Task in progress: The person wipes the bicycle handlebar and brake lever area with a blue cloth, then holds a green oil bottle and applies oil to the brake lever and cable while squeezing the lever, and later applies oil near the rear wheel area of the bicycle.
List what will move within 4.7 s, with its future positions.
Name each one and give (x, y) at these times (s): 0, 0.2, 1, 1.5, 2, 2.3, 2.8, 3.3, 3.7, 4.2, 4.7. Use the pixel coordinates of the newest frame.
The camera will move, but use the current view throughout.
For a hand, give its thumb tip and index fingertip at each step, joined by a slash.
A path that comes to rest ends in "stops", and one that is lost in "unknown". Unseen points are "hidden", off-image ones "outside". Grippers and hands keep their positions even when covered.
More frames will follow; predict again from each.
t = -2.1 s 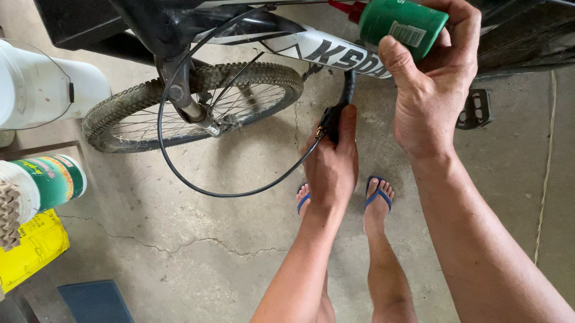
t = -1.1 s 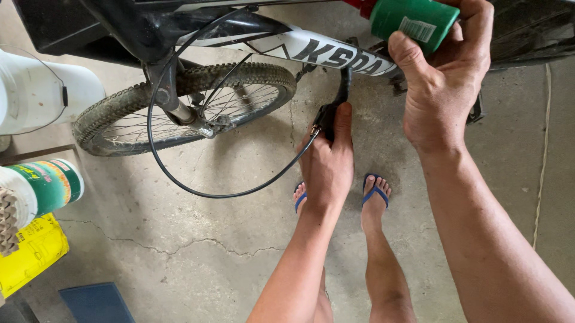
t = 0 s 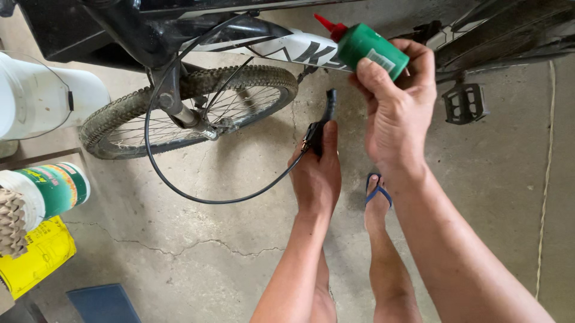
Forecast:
green oil bottle with red nozzle: (370, 52) (362, 47) (386, 43) (389, 45) (394, 48) (428, 45) (424, 34) (437, 34) (441, 37) (460, 38) (479, 40)
black brake lever with cable: (317, 133) (319, 133) (321, 134) (323, 134) (324, 135) (324, 133) (332, 129) (333, 130) (335, 131) (340, 130) (341, 131)
left hand: (332, 122)/(335, 141) (334, 122)/(336, 141) (337, 125)/(338, 147) (339, 125)/(339, 147) (340, 126)/(343, 153) (340, 125)/(339, 150) (350, 120)/(348, 153) (350, 123)/(350, 152) (354, 122)/(353, 153) (362, 122)/(358, 157) (364, 123)/(353, 147)
right hand: (368, 63)/(395, 45) (359, 58)/(382, 45) (377, 57)/(407, 43) (376, 59)/(411, 44) (382, 57)/(416, 43) (417, 59)/(451, 45) (404, 50)/(444, 24) (421, 45)/(459, 24) (424, 46)/(465, 26) (445, 47)/(489, 20) (463, 47)/(507, 23)

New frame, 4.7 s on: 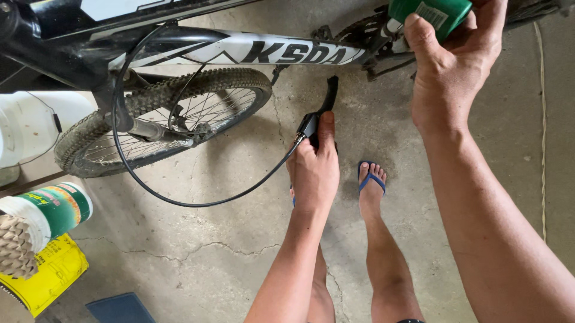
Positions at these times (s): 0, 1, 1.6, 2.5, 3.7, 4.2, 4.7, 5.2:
green oil bottle with red nozzle: (429, 12) (467, 15) (389, 45) (365, 51) hidden outside (324, 31) (329, 37)
black brake lever with cable: (310, 124) (317, 123) (312, 131) (307, 136) (301, 159) (296, 163) stops
left hand: (328, 113)/(328, 137) (335, 113)/(331, 134) (328, 120)/(331, 143) (322, 125)/(325, 143) (315, 155)/(314, 178) (307, 157)/(311, 172) (307, 159)/(312, 176) (310, 161)/(311, 175)
right hand: (412, 21)/outside (450, 21)/outside (384, 56)/(412, 41) (364, 57)/(386, 49) unknown

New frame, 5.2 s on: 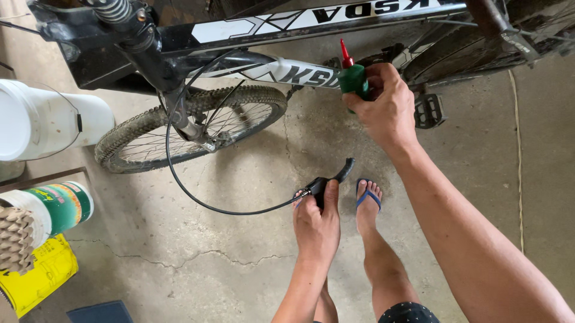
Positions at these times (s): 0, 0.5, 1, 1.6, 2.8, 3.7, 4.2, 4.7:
green oil bottle with red nozzle: (353, 80) (317, 80) (349, 78) (366, 73) (368, 83) (300, 73) hidden hidden
black brake lever with cable: (319, 187) (319, 187) (322, 186) (324, 183) (325, 186) (312, 188) (317, 189) (307, 203)
left hand: (332, 183)/(329, 197) (335, 182)/(335, 201) (337, 181)/(336, 199) (338, 179)/(336, 197) (340, 183)/(337, 194) (327, 187)/(330, 203) (333, 181)/(331, 202) (321, 192)/(329, 212)
right hand: (345, 98)/(366, 72) (314, 98)/(330, 71) (342, 93)/(360, 70) (355, 91)/(376, 66) (359, 98)/(375, 72) (310, 92)/(320, 55) unknown

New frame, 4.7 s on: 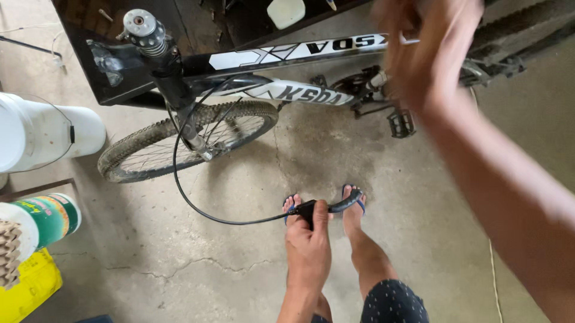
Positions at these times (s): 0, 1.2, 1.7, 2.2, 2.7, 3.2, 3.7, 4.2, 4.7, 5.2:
black brake lever with cable: (307, 210) (287, 283) (281, 277) (289, 280) (293, 289) (293, 289) (285, 291) (287, 282) (295, 272) (298, 286)
left hand: (320, 200)/(327, 218) (276, 266)/(292, 301) (270, 256)/(279, 294) (276, 257)/(292, 297) (278, 263)/(296, 301) (272, 259)/(303, 300) (264, 268)/(289, 306) (268, 264)/(292, 299) (276, 256)/(299, 292) (288, 248)/(309, 289)

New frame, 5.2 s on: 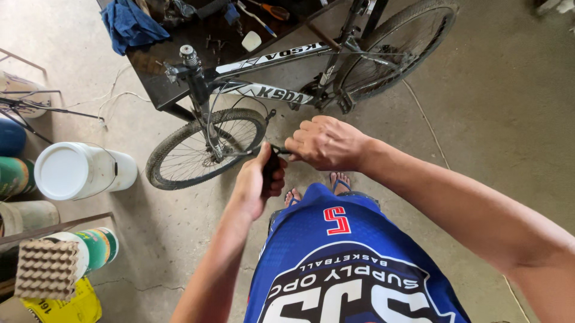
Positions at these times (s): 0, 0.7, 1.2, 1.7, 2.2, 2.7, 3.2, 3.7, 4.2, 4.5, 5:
green oil bottle with red nozzle: outside outside outside outside outside outside outside outside outside outside (314, 81)
black brake lever with cable: (271, 159) (270, 148) (265, 145) (255, 144) (251, 143) (250, 145) (254, 142) (267, 120) (268, 119) (271, 129) (296, 139)
left hand: (264, 142)/(280, 167) (257, 135)/(276, 161) (252, 130)/(260, 158) (243, 129)/(251, 158) (241, 129)/(247, 158) (238, 132)/(247, 160) (241, 130)/(256, 156) (252, 110)/(270, 135) (272, 112)/(291, 128) (276, 125)/(292, 138) (290, 138)/(309, 147)
right hand: (293, 163)/(301, 152) (299, 151)/(294, 143) (281, 148)/(287, 143) (272, 150)/(277, 144) (268, 148)/(273, 142) (269, 149)/(271, 143) (272, 146)/(273, 142) (283, 117)/(279, 102) (308, 21)/outside (299, 11)/outside (317, 98)/(315, 79)

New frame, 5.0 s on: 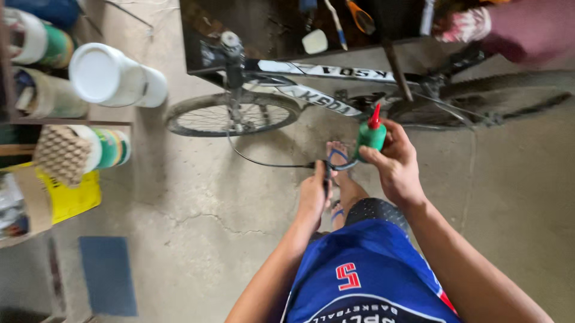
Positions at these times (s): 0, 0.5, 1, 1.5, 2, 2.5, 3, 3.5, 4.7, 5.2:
green oil bottle with red nozzle: (371, 136) (517, 212) (540, 186) (538, 181) (534, 185) (527, 179) (526, 177) (527, 171) (525, 167) (523, 166)
black brake lever with cable: (324, 168) (345, 170) (293, 149) hidden hidden hidden hidden hidden hidden hidden
left hand: (318, 165)/(335, 181) (352, 174)/(348, 175) (300, 152)/(297, 155) (310, 159)/(309, 161) (475, 159)/(464, 161) (470, 152)/(464, 156) (468, 155)/(468, 160) (465, 153)/(464, 160) (471, 154)/(469, 159) (471, 155)/(471, 160)
right hand: (365, 149)/(374, 123) (535, 220)/(521, 202) (557, 191)/(544, 179) (551, 185)/(540, 175) (541, 186)/(533, 182) (533, 179)/(528, 178) (530, 176)/(526, 176) (532, 171)/(525, 173) (524, 166)/(529, 165) (522, 166)/(529, 165)

